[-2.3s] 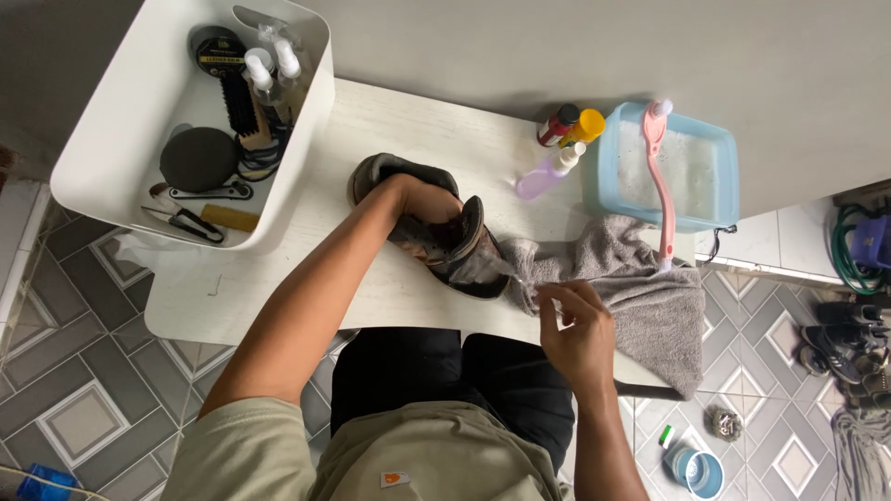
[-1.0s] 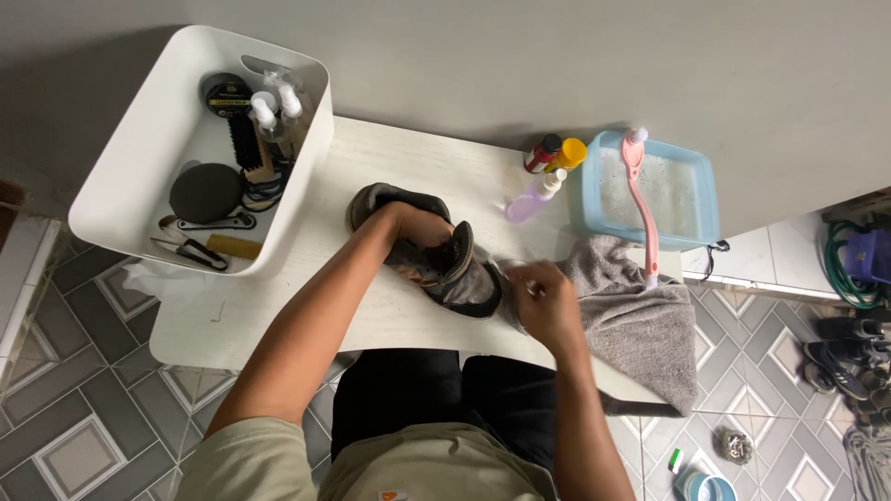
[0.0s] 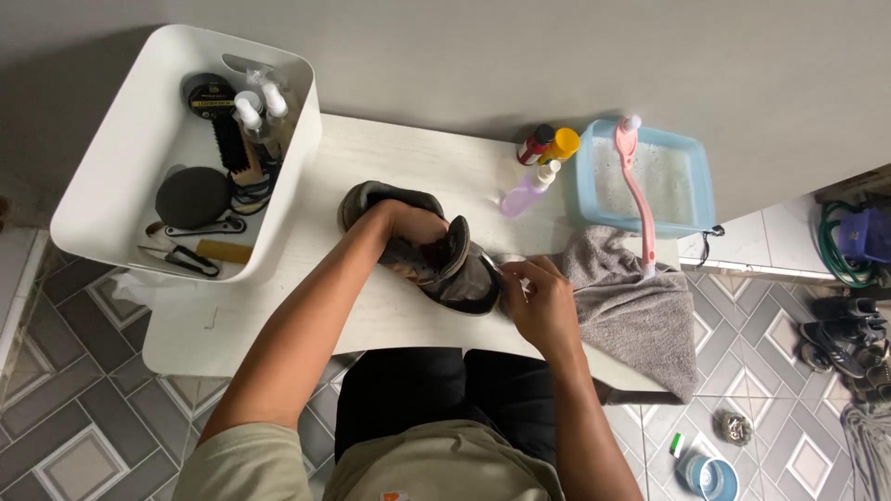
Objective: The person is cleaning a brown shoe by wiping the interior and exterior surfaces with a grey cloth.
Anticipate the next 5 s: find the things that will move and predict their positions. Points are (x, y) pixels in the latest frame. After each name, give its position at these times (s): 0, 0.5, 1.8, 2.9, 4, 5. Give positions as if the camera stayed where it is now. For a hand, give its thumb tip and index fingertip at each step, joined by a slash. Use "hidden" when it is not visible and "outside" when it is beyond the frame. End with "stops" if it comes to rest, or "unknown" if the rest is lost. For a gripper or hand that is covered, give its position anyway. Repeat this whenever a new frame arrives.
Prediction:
clear toothbrush: (507, 277) (505, 282) (502, 302) (516, 296) (514, 304) (511, 293)
left hand: (437, 256)/(441, 257) (454, 249)/(453, 252) (460, 247)/(454, 249) (463, 249)/(454, 246) (456, 242)/(447, 249) (438, 241)/(447, 251)
right hand: (507, 277)/(502, 274) (510, 285)/(504, 284) (495, 304)/(487, 302) (529, 306)/(522, 301) (516, 307)/(508, 306) (520, 302)/(516, 298)

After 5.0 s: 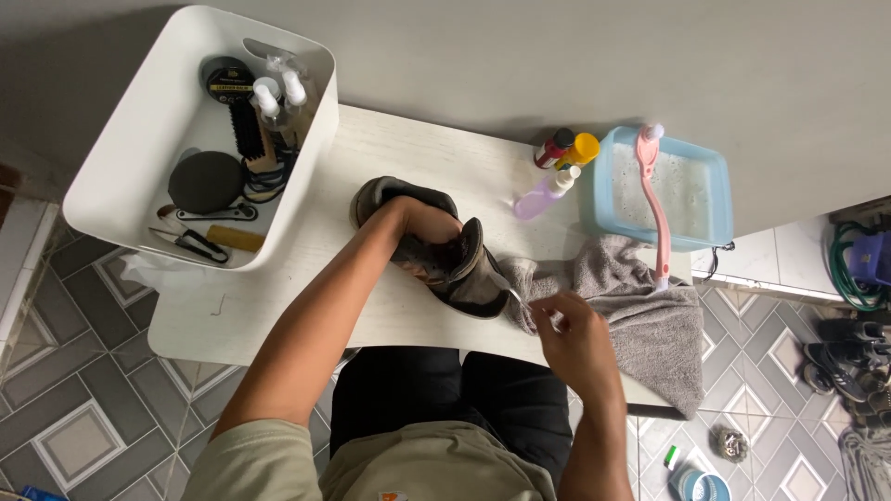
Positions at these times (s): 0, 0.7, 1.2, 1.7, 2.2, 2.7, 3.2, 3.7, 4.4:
clear toothbrush: (523, 302) (525, 327) (497, 321) (519, 316) (527, 315) (528, 300) (524, 303) (529, 288) (525, 297)
left hand: (451, 245)/(459, 254) (461, 242)/(455, 258) (462, 260)/(456, 261) (463, 266)/(467, 256) (464, 263)/(464, 261) (460, 259)/(460, 261) (451, 252)/(457, 264) stops
right hand: (533, 312)/(528, 308) (528, 331)/(522, 327) (504, 329)/(499, 325) (517, 318)/(508, 316) (531, 314)/(522, 314) (538, 309)/(531, 307) (529, 305)/(520, 304) (530, 288)/(522, 288) (526, 296)/(518, 293)

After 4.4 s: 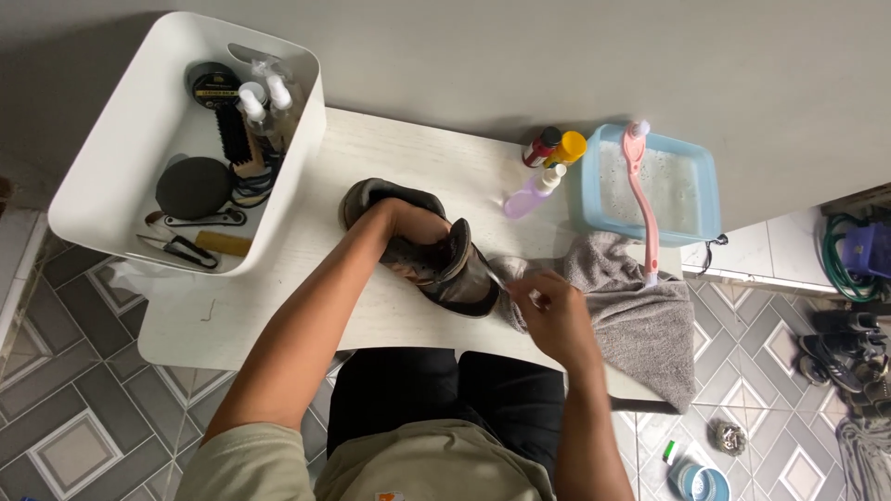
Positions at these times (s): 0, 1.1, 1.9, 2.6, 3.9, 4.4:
clear toothbrush: (511, 292) (502, 283) (501, 276) (508, 314) (485, 318) hidden
left hand: (442, 247)/(450, 258) (443, 251)/(445, 256) (440, 253)/(447, 255) (444, 256)/(446, 256) (424, 280)/(455, 253) (447, 258)/(454, 252)
right hand: (512, 292)/(504, 288) (502, 280)/(499, 279) (492, 268)/(493, 272) (510, 313)/(500, 315) (494, 323)/(485, 323) (527, 217)/(577, 178)

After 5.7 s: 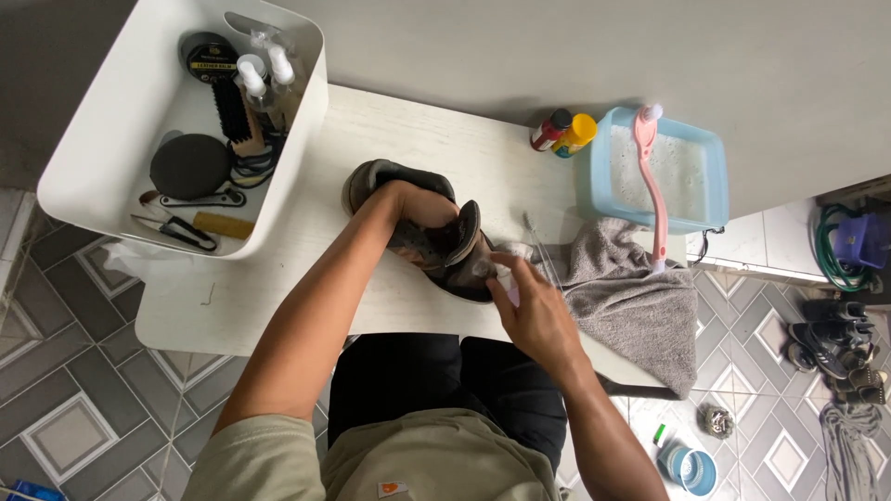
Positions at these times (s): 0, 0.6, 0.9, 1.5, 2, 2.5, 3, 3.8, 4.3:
clear toothbrush: (542, 250) (542, 250) (542, 250) (542, 250) (542, 250) (544, 245) (511, 259) (518, 255) (518, 251)
purple spray bottle: (505, 281) (501, 278) (484, 290) (565, 167) (536, 178) stops
right hand: (489, 288)/(489, 259) (485, 282)/(487, 256) (467, 298)/(465, 272) (572, 149)/(602, 121) (525, 171)/(556, 144) (545, 256)/(543, 257) (512, 259)/(510, 259) (522, 257)/(517, 259) (521, 248)/(513, 254)

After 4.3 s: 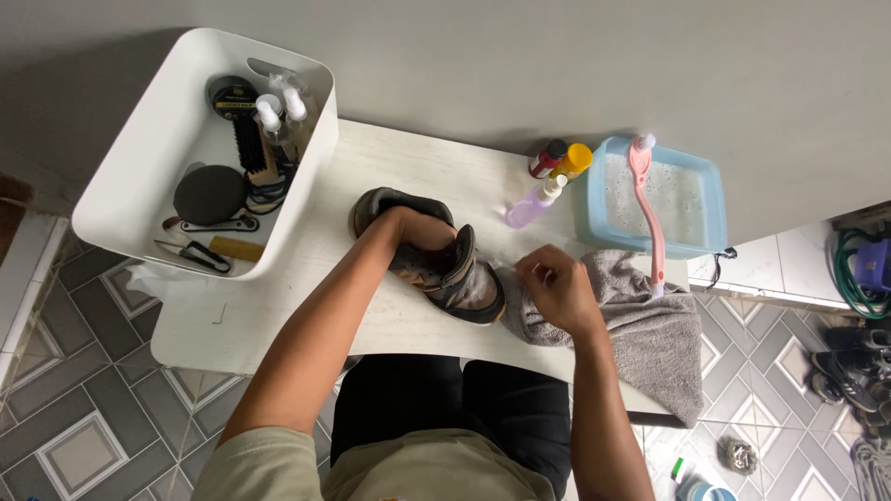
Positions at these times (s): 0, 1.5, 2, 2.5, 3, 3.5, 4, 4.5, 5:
clear toothbrush: (518, 270) (530, 275) (513, 258) (527, 272) (515, 282) (486, 305) (502, 307) stops
left hand: (454, 259)/(468, 254) (451, 258)/(456, 270) (463, 252)/(465, 265) stops
right hand: (525, 267)/(516, 272) (537, 286)/(529, 286) (516, 259)/(510, 258) (525, 282)/(519, 284) (522, 282)/(513, 285) (501, 311)/(491, 311) (506, 308)/(495, 310) (511, 305)/(502, 307) (514, 307)/(503, 310)

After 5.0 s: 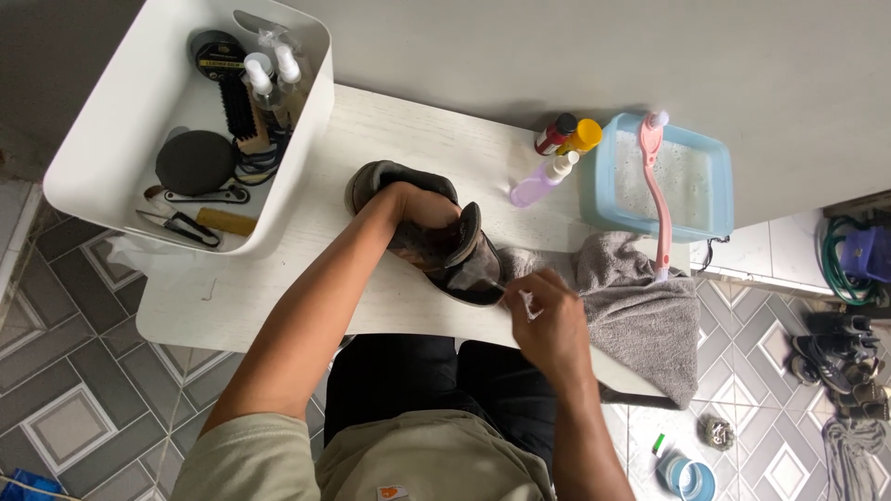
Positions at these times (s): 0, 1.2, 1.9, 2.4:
clear toothbrush: (507, 291) (506, 308) (520, 276) (522, 273)
right hand: (514, 291)/(503, 295) (512, 315)/(504, 317) (526, 280)/(516, 280) (525, 275)/(520, 277)

